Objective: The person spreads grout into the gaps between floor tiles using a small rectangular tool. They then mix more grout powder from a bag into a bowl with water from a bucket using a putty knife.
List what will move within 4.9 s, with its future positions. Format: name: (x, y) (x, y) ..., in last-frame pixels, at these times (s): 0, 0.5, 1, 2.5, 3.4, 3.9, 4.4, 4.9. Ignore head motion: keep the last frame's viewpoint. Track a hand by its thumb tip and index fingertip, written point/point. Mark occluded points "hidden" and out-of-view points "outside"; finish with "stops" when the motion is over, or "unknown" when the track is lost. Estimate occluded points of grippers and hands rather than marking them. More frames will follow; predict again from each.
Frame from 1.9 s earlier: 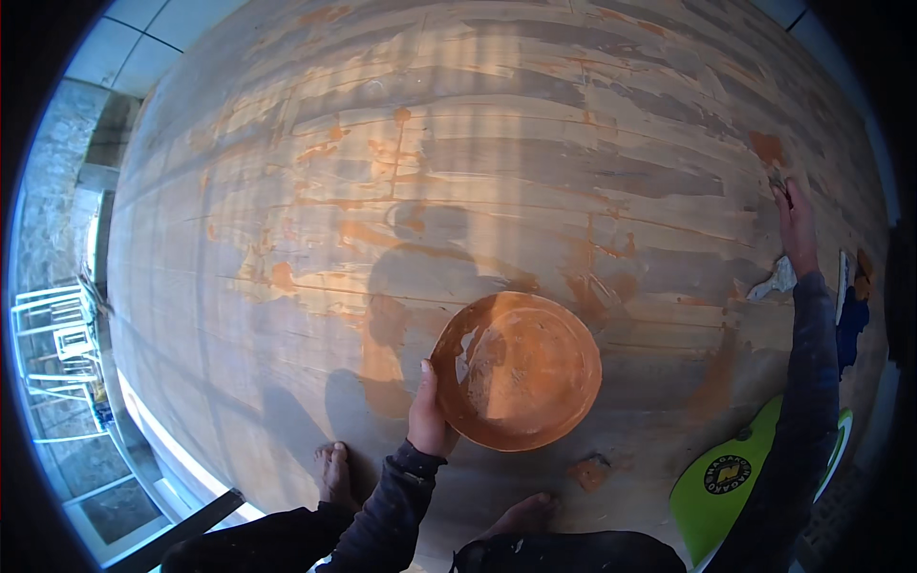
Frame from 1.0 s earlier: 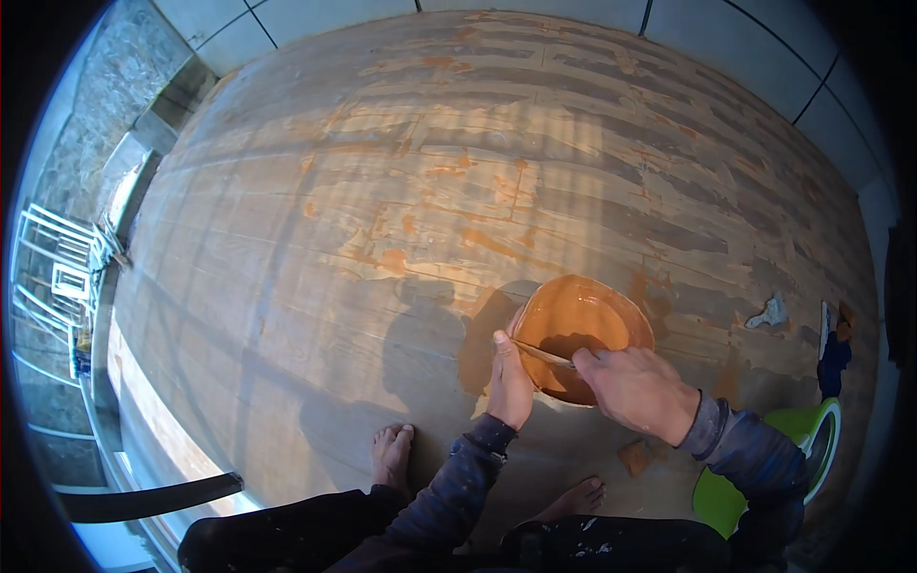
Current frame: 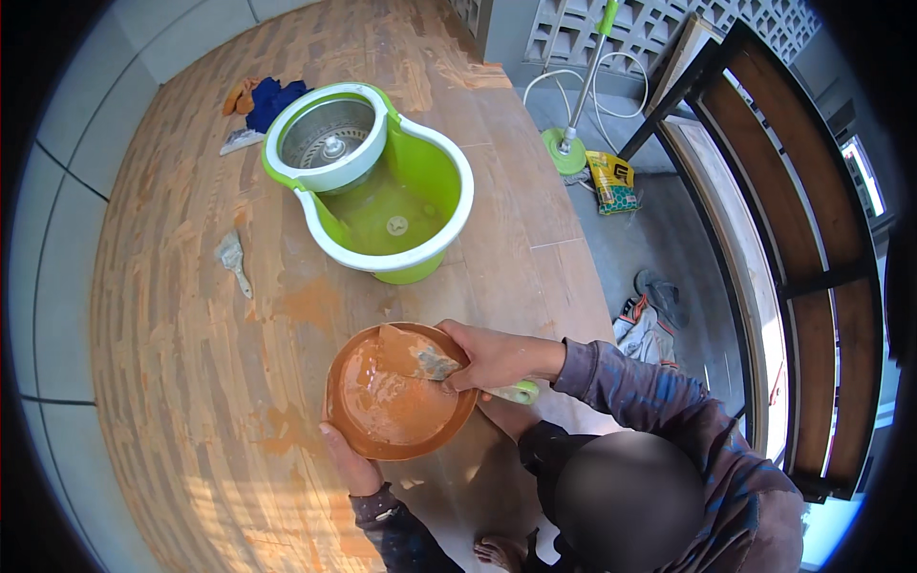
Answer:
round bowl coated in orange grout: (401, 391) (547, 282) (522, 261) (487, 279) stops
putty knife with green handle: (443, 367) (586, 287) (560, 258) (527, 279) (527, 278) (511, 278) stops
green spin mop bucket: (370, 183) (364, 184) (347, 213) (228, 371) (249, 346) stops
yellow grout powder bag: (612, 183) (612, 183) (612, 183) (612, 183) (614, 188) (613, 200) (531, 303) (512, 317)
left hand: (314, 427)/(327, 400) (391, 243)/(389, 242) (352, 300)/(341, 285) (191, 486)/(202, 474) (545, 307)/(518, 299) (523, 314)/(502, 307) (501, 332)/(487, 331) (466, 347)/(463, 346)
right hand: (446, 391)/(437, 353) (577, 299)/(577, 279) (554, 268)/(553, 248) (537, 268)/(544, 263) (629, 188)/(626, 187) (643, 196)/(638, 194) (525, 305)/(516, 315) (503, 312)/(494, 328)

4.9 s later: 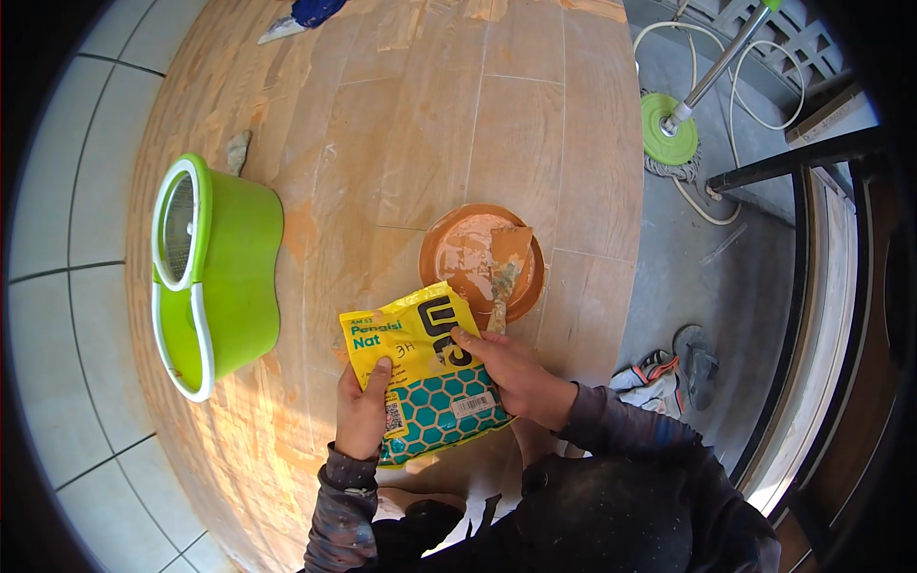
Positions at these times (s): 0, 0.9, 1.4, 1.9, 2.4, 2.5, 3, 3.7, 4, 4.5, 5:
round bowl coated in orange grout: (480, 261) (480, 261) (480, 261) (480, 261) (480, 261) (480, 261) (480, 261) (480, 261) (480, 261) (473, 269) (330, 350)
yellow grout powder bag: (424, 372) (419, 370) (419, 313) hidden hidden hidden hidden (434, 394) (702, 279) (706, 203) (707, 195)
left hand: (385, 361)/(393, 352) (382, 350)/(385, 338) (363, 336)/(352, 324) (390, 335)/(381, 312) (390, 342)/(384, 322) (386, 347)/(379, 324) (370, 343)/(366, 326) (322, 377)/(344, 360) (415, 291)/(406, 284) (424, 304)/(420, 302) (322, 378)/(328, 372)
right hand: (457, 332)/(443, 342) (438, 335)/(429, 338) (411, 317)/(413, 324) (447, 286)/(444, 293) (438, 287)/(435, 296) (434, 288)/(431, 297) (423, 297)/(421, 308) (505, 406)/(496, 391) (726, 307)/(723, 301) (740, 208)/(732, 207) (371, 181)/(358, 165)

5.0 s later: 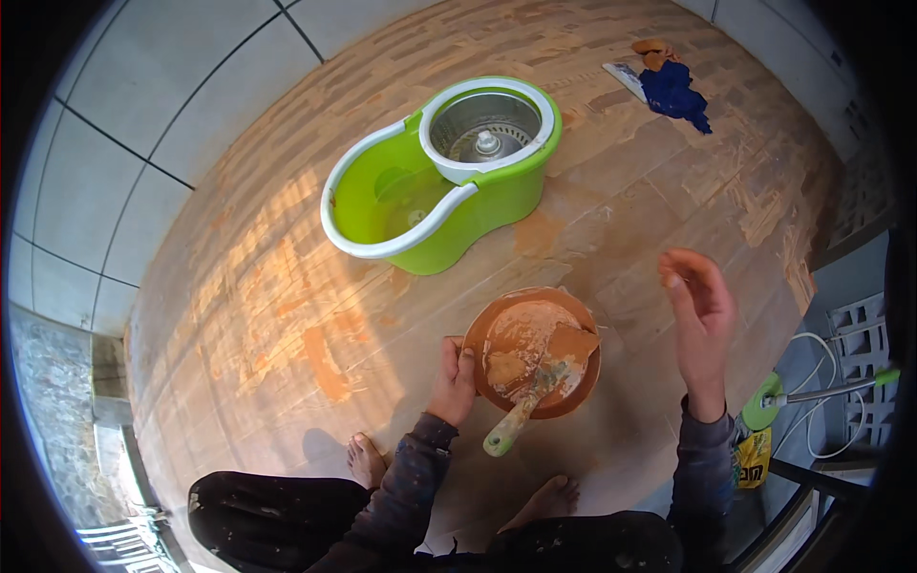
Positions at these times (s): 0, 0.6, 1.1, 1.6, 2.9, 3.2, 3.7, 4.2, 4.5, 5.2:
round bowl coated in orange grout: (532, 352) (429, 333) (402, 317) (420, 333) (520, 347) (516, 349) (529, 359) (548, 360) (568, 364) (567, 367)
putty knife with green handle: (542, 382) (542, 382) (542, 382) (527, 359) (595, 366) (577, 382) (566, 386) (586, 390) (594, 382) (571, 361)
left hand: (469, 350)/(473, 349) (389, 331)/(407, 324) (367, 324)/(386, 317) (382, 338)/(410, 330) (460, 354)/(479, 341) (458, 348)/(478, 339) (464, 351)/(492, 343) (475, 348)/(498, 338) (493, 344)/(514, 336) (502, 347)/(518, 340)
right hand: (680, 303)/(679, 286) (434, 197)/(436, 205) (368, 214)/(380, 229) (422, 354)/(433, 336) (601, 433)/(598, 399) (593, 429)/(585, 402) (580, 425)/(573, 395) (608, 440)/(606, 413) (631, 441)/(632, 419) (608, 432)/(614, 408)

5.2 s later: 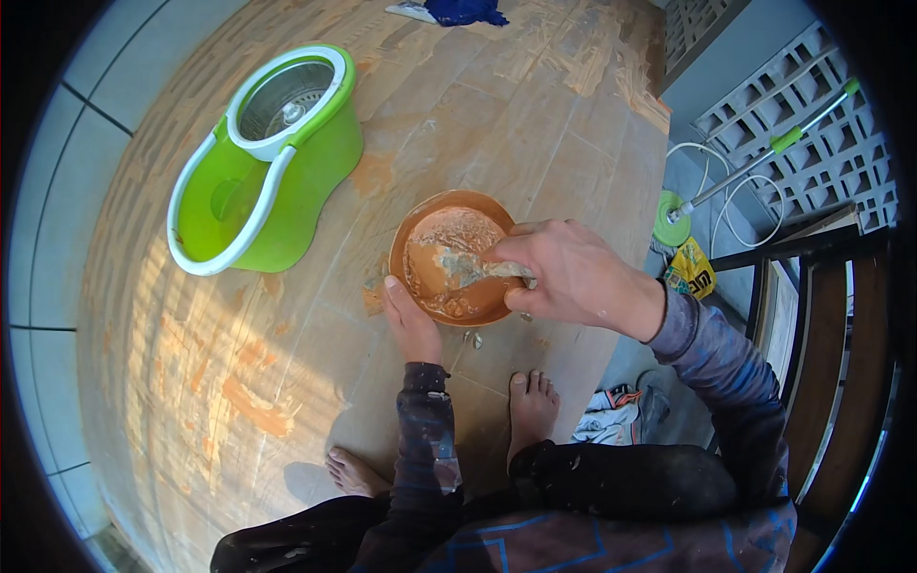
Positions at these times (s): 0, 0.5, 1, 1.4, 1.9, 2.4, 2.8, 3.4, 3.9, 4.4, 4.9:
round bowl coated in orange grout: (454, 258) (455, 260) (451, 262) (438, 266) (386, 299) (348, 335) (416, 297) (465, 250) (425, 231) (391, 268) (378, 212)
putty knife with green handle: (464, 266) (496, 289) (500, 253) (481, 203) (226, 173) (237, 187) (246, 198) (258, 212) (258, 212) (274, 183) (308, 132)
left hand: (387, 279)/(401, 270) (386, 282)/(402, 270) (380, 284)/(397, 269) (368, 288)/(388, 271) (330, 346)/(347, 316) (307, 351)/(323, 334) (350, 314)/(366, 294) (394, 257)/(415, 251) (362, 228)/(386, 235) (321, 247)/(347, 251) (305, 228)/(333, 207)
right hand: (529, 290)/(521, 265) (556, 283)/(543, 268) (551, 282)/(545, 266) (545, 232)/(513, 198) (238, 176)/(247, 162) (242, 210)/(242, 209) (512, 236)/(508, 223) (583, 243)/(577, 235) (446, 138)/(445, 129) (264, 212)/(273, 203) (356, 131)/(371, 138)

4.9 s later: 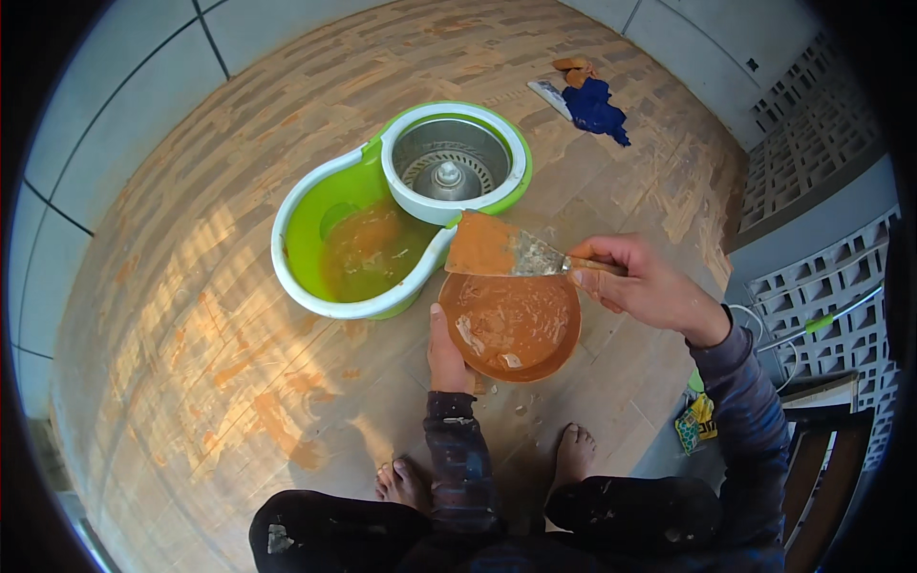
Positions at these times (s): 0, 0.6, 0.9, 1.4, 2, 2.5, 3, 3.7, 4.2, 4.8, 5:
round bowl coated in orange grout: (510, 318) (545, 305) (539, 302) (540, 273) (588, 147) (606, 134) (602, 139) (583, 161) (556, 183) (518, 235) (495, 253)
putty knife with green handle: (534, 256) (623, 409) (612, 373) (666, 360) (673, 274) (675, 274) (674, 275) (676, 276) (676, 277) (642, 300) (630, 311)
left hand: (436, 305)/(461, 291) (487, 298)/(495, 290) (487, 303)/(492, 293) (501, 276)/(503, 263) (571, 136)/(569, 134) (596, 123)/(591, 123) (595, 128)/(581, 124) (572, 157)/(560, 144) (546, 185)/(532, 167) (501, 257)/(487, 224) (476, 283)/(463, 247)
right hand: (572, 276)/(570, 280) (645, 427)/(635, 417) (635, 416)/(624, 389) (656, 385)/(660, 373) (663, 292)/(669, 285) (662, 295)/(669, 286) (661, 296)/(668, 288) (663, 295)/(669, 289) (664, 296)/(669, 290) (637, 327)/(645, 311) (625, 340)/(633, 323)

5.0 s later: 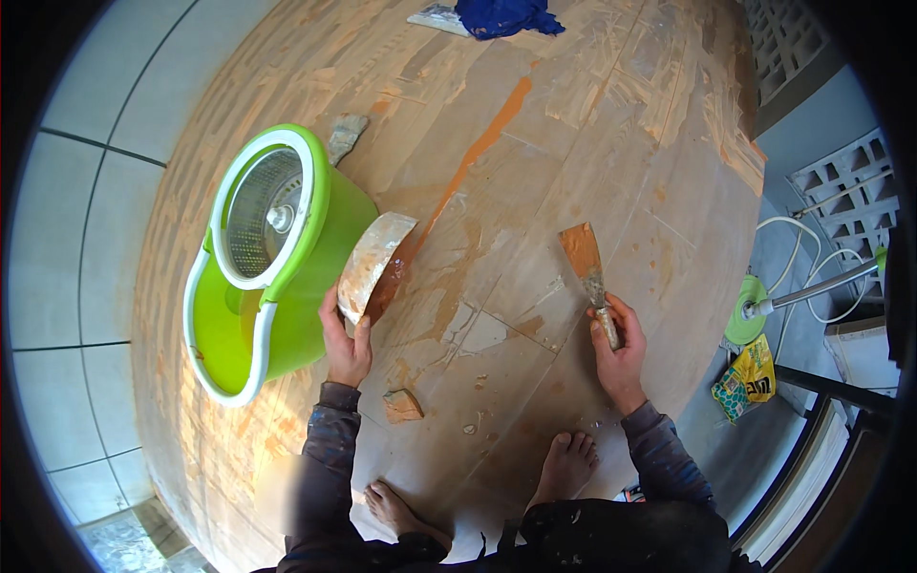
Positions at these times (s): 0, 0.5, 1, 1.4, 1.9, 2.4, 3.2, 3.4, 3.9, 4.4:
round bowl coated in orange grout: (377, 269) (450, 288) (549, 167) (551, 147) (550, 155) (566, 143) (571, 146) (564, 149) (463, 285) (351, 398)
putty knife with green handle: (593, 284) (614, 301) (608, 298) (565, 161) (545, 190) (555, 167) (552, 171) (562, 193) (510, 297) (396, 418)
left hand: (361, 316)/(333, 284) (432, 336)/(394, 303) (539, 195)/(511, 156) (533, 168)/(516, 129) (525, 171)/(506, 135) (542, 163)/(523, 120) (544, 173)/(527, 128) (539, 170)/(523, 127) (406, 316)/(418, 293) (307, 432)/(326, 409)
right hand: (597, 323)/(607, 294) (614, 348)/(626, 320) (622, 342)/(633, 317) (617, 211)/(606, 185) (604, 237)/(592, 215) (613, 209)/(594, 191) (611, 214)/(595, 194) (610, 224)/(599, 213) (568, 342)/(552, 319) (479, 370)/(480, 348)

